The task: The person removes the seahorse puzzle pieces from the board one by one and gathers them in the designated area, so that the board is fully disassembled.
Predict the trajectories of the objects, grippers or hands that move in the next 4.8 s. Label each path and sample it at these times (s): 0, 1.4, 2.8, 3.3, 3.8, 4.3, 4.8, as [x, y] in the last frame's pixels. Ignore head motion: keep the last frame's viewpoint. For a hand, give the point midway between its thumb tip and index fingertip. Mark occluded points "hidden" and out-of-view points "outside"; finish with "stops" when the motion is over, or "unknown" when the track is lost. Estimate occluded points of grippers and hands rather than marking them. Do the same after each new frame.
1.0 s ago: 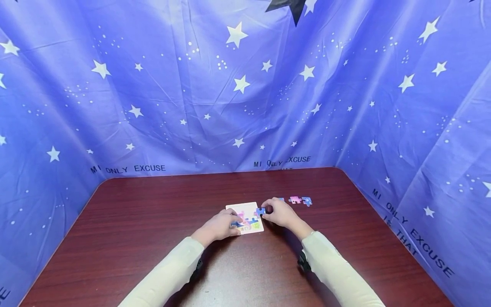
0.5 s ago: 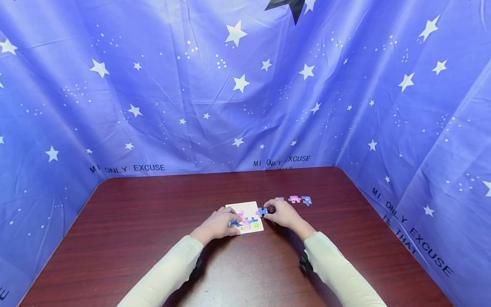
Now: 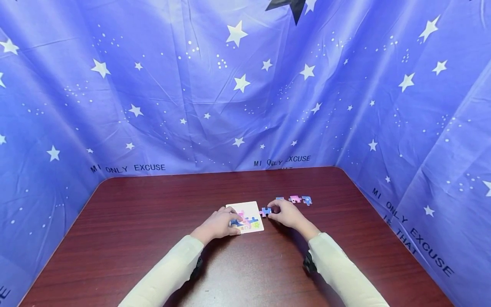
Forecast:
blue puzzle piece with pink edge: [265, 211] [280, 210] [293, 211] [299, 211] [303, 211] [306, 210] [309, 209]
right hand: [272, 213] [287, 211] [301, 212] [306, 211] [311, 211] [314, 211] [317, 211]

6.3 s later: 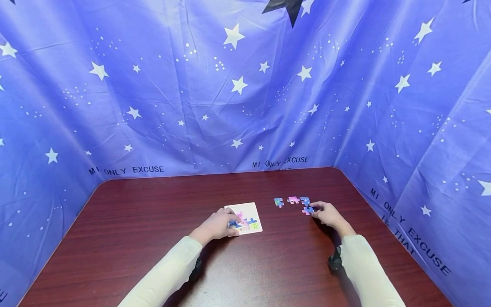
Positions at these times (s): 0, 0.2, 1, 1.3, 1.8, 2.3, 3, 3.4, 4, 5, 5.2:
right hand: [315, 211] [316, 211] [314, 210] [309, 208] [301, 208] [292, 208] [277, 210] [269, 212] [259, 216] [249, 218] [247, 219]

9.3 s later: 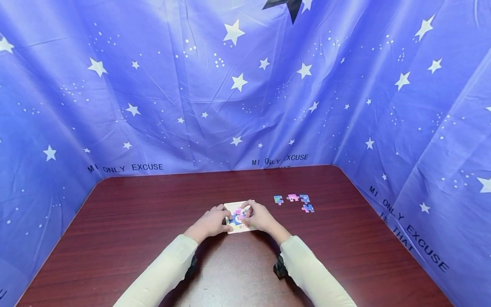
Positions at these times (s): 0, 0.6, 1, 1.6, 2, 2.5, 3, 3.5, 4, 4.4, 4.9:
pink puzzle piece: [241, 215] [242, 214] [244, 213] [247, 213] [249, 212] [252, 210] [256, 209] [262, 207] [269, 206] [274, 206] [280, 207]
right hand: [245, 216] [247, 215] [249, 214] [250, 213] [253, 212] [257, 211] [260, 210] [267, 209] [274, 208] [280, 208] [286, 209]

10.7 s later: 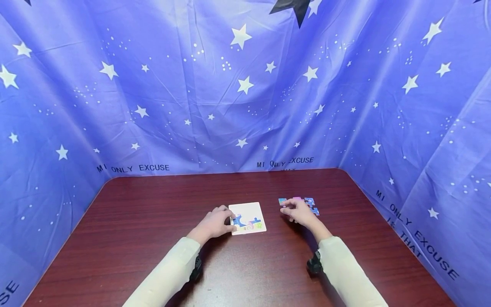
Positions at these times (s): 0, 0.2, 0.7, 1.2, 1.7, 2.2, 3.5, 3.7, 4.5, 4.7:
right hand: [285, 209] [278, 210] [261, 213] [250, 217] [247, 221] stops

